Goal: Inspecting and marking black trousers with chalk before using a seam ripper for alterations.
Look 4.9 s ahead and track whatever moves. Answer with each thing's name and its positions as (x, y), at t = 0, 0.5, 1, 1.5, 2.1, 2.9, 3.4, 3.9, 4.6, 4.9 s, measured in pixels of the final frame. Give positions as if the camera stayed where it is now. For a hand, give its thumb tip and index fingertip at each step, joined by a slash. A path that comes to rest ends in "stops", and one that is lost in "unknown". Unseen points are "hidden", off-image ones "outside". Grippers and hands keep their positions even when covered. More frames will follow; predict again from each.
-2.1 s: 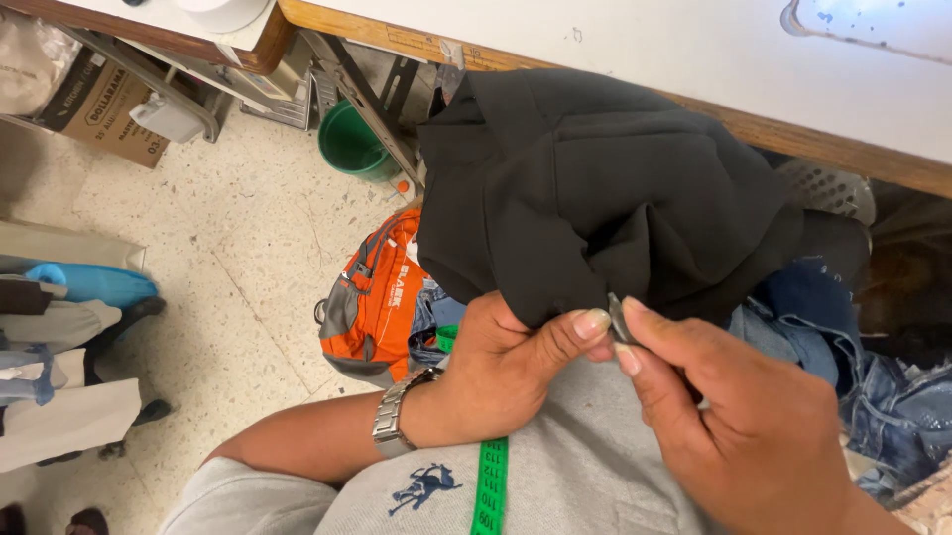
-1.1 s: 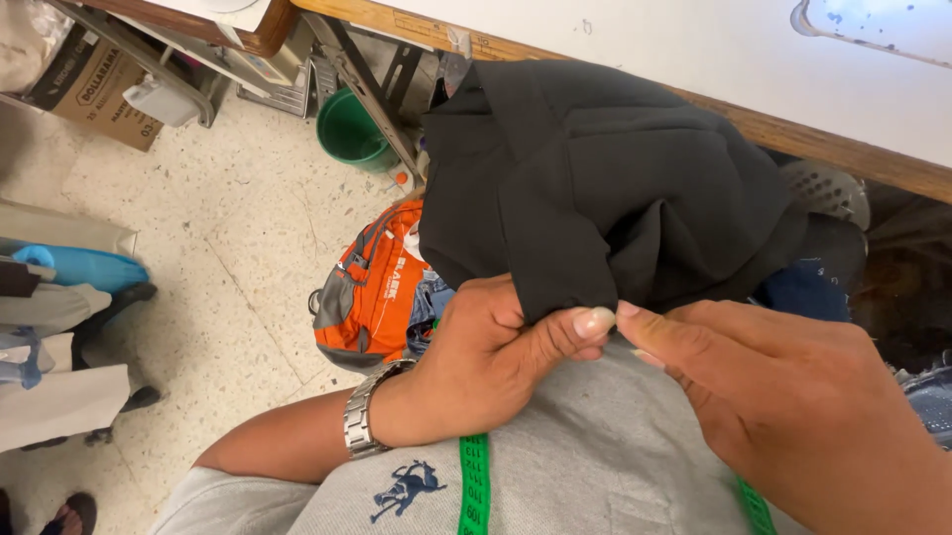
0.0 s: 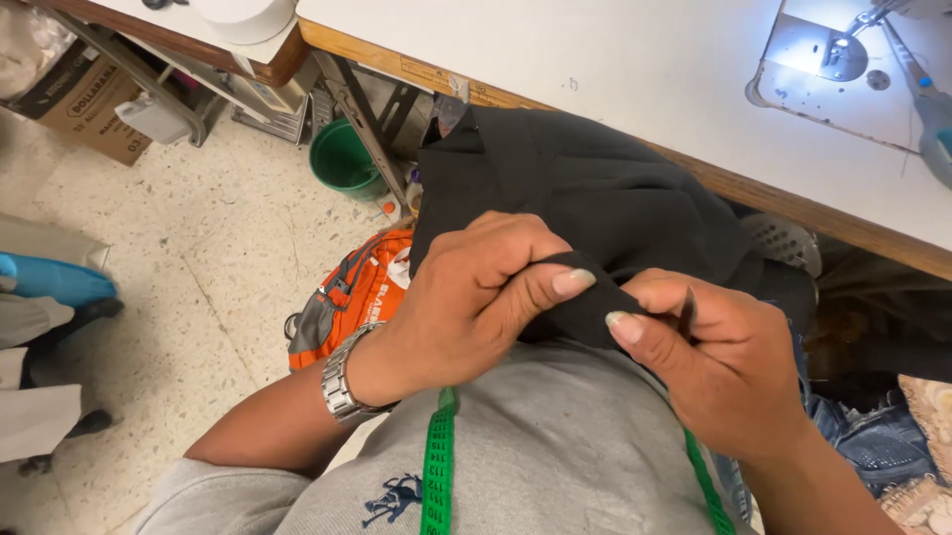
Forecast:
black trousers: (588, 208) (593, 215) (584, 209) (582, 213) (570, 206) (586, 245) (588, 233) (592, 196) (634, 224) (635, 248)
metal seam ripper blade: (686, 312) (689, 299) (706, 320) (687, 346) (649, 370) (869, 339) (664, 383) (779, 168) (938, 225) (898, 245)
left hand: (578, 276)/(568, 282) (573, 240)/(558, 271) (591, 283)/(584, 298) (590, 272)/(592, 292) (584, 250)/(586, 268) (614, 221)/(584, 252) (548, 114)/(536, 138) outside (592, 130)/(519, 144) (581, 238)/(557, 246)
right hand: (619, 319)/(620, 333) (626, 321)/(626, 327) (621, 296)/(633, 273) (645, 298)/(625, 294) (613, 309)/(610, 302) (835, 300)/(775, 314) (616, 382)/(638, 423) (688, 155)/(686, 163) (885, 181)/(878, 203) (858, 220)/(878, 216)

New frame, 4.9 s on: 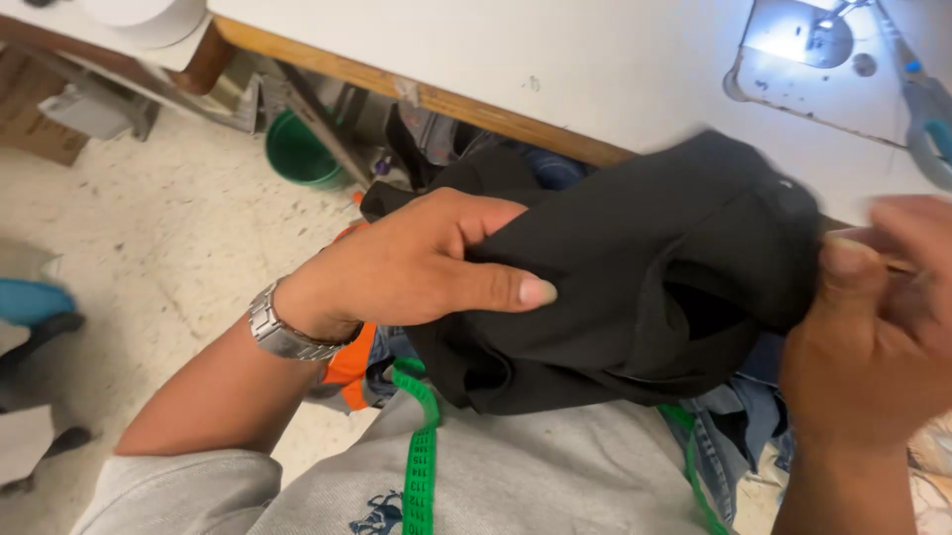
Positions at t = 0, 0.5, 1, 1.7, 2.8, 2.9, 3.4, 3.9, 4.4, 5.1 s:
black trousers: (610, 282) (596, 335) (679, 329) (539, 272) (513, 271) (511, 274) (518, 268) (518, 271) (503, 288) (521, 312)
metal seam ripper blade: (897, 267) (714, 417) (637, 440) (533, 471) (579, 323) (573, 328) (586, 376) (600, 427) (615, 483) (624, 356)
left hand: (546, 291)/(521, 296) (564, 388)/(541, 356) (631, 189)/(641, 165) (453, 297)/(422, 234) (487, 339)/(481, 292) (489, 342)/(482, 297) (494, 350)/(490, 306) (485, 344)/(486, 305) (464, 349)/(475, 302) (480, 399)/(441, 283)
right hand: (855, 241)/(875, 230) (648, 355)/(684, 336) (842, 437)/(887, 393) (507, 400)/(506, 405) (558, 327)/(533, 302) (556, 335)/(532, 306) (555, 365)/(530, 326) (568, 375)/(538, 343) (538, 421)/(552, 395) (555, 340)/(541, 309)

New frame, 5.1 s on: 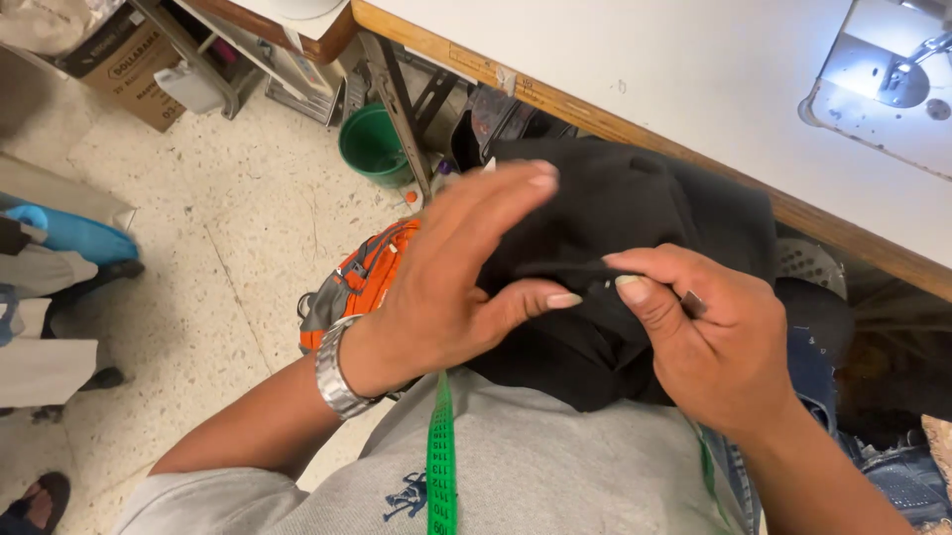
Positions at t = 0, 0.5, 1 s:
black trousers: (610, 245) (619, 266) (611, 260)
left hand: (570, 305)/(556, 198) (592, 305)/(610, 248) (589, 289)/(584, 221)

